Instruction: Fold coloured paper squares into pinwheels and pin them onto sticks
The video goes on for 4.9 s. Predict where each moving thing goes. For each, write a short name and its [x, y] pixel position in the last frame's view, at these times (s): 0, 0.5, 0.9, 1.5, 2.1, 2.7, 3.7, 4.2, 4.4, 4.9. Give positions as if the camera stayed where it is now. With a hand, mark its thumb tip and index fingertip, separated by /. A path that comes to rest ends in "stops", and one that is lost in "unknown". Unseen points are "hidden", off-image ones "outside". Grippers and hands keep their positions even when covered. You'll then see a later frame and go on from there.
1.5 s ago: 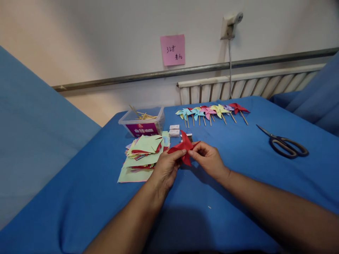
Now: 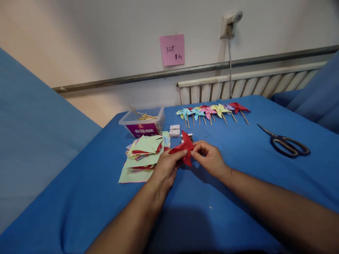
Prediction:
red paper pinwheel: [187, 147] [187, 148] [186, 150] [191, 148] [187, 150] [176, 144] stops
left hand: [189, 151]/[187, 148] [189, 151]/[187, 149] [187, 153]/[187, 149] [190, 152]/[187, 152] [193, 155]/[191, 150] [178, 146]/[176, 146] stops
right hand: [191, 153]/[194, 156] [191, 152]/[194, 156] [193, 148]/[195, 142] [192, 147]/[196, 143] [188, 151]/[192, 145] [194, 137]/[195, 139] [183, 143]/[185, 144] [185, 142]/[185, 145] [185, 141]/[185, 145] [182, 144]/[182, 146]

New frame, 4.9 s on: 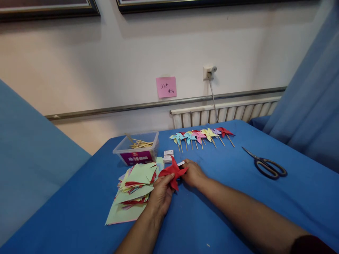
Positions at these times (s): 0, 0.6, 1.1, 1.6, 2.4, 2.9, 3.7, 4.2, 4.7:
small open white pin box: [181, 165] [181, 165] [181, 165] [181, 165] [181, 165] [182, 166] [182, 169] [181, 170] [185, 172]
right hand: [179, 171]/[179, 173] [180, 171]/[180, 172] [181, 169]/[181, 171] [183, 168]/[182, 170] [180, 173]/[179, 173] [182, 169]/[182, 172] [192, 173]/[195, 176] [185, 170]/[183, 171] [189, 173]/[188, 174]

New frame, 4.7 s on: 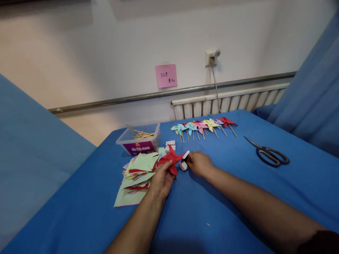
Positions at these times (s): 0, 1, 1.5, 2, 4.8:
right hand: [189, 162]/[188, 163] [181, 165]/[183, 164] [184, 165]/[184, 166] [185, 166]/[185, 167] unknown

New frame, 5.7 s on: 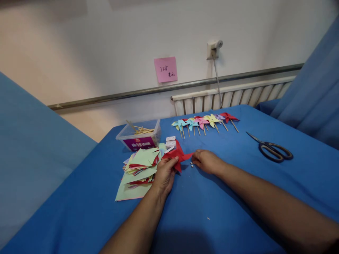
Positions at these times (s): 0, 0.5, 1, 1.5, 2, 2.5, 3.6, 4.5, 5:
small metal pin: hidden hidden hidden [193, 155] [185, 160] stops
right hand: [195, 162]/[194, 163] [193, 164]/[194, 164] [196, 164]/[195, 166] [195, 155]/[195, 157] [186, 160]/[185, 161] stops

